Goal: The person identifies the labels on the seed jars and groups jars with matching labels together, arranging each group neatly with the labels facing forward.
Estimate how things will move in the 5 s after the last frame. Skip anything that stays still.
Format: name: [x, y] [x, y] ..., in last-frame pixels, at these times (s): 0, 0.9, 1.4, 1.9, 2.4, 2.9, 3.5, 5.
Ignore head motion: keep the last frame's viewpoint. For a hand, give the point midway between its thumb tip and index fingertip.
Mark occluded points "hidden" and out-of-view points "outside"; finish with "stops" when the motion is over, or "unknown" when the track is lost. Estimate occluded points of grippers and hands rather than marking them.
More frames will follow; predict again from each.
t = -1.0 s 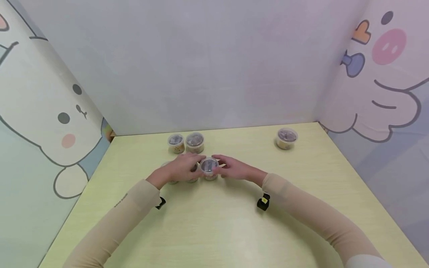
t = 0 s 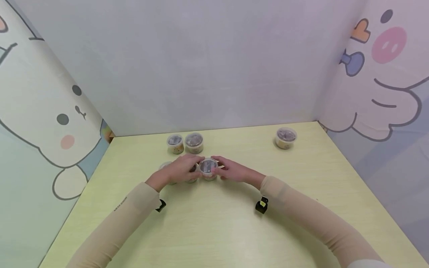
clear lidded seed jar with yellow label: [286, 138] [286, 138] [286, 138] [286, 138] [286, 138] [285, 136] [287, 138] [276, 133]
left hand: [203, 167] [202, 166] [221, 151] [253, 131] [269, 127] [275, 130] [282, 130] [271, 125]
right hand: [210, 164] [213, 162] [239, 140] [283, 118] [299, 127] [299, 132] [299, 134] [286, 126]

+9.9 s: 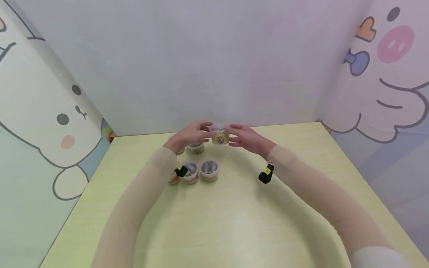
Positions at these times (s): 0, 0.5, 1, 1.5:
clear lidded seed jar with yellow label: [220, 134] [213, 136] [214, 140] [215, 141]
left hand: [213, 129] [208, 135] [209, 140] [211, 142]
right hand: [227, 126] [219, 132] [219, 137] [221, 138]

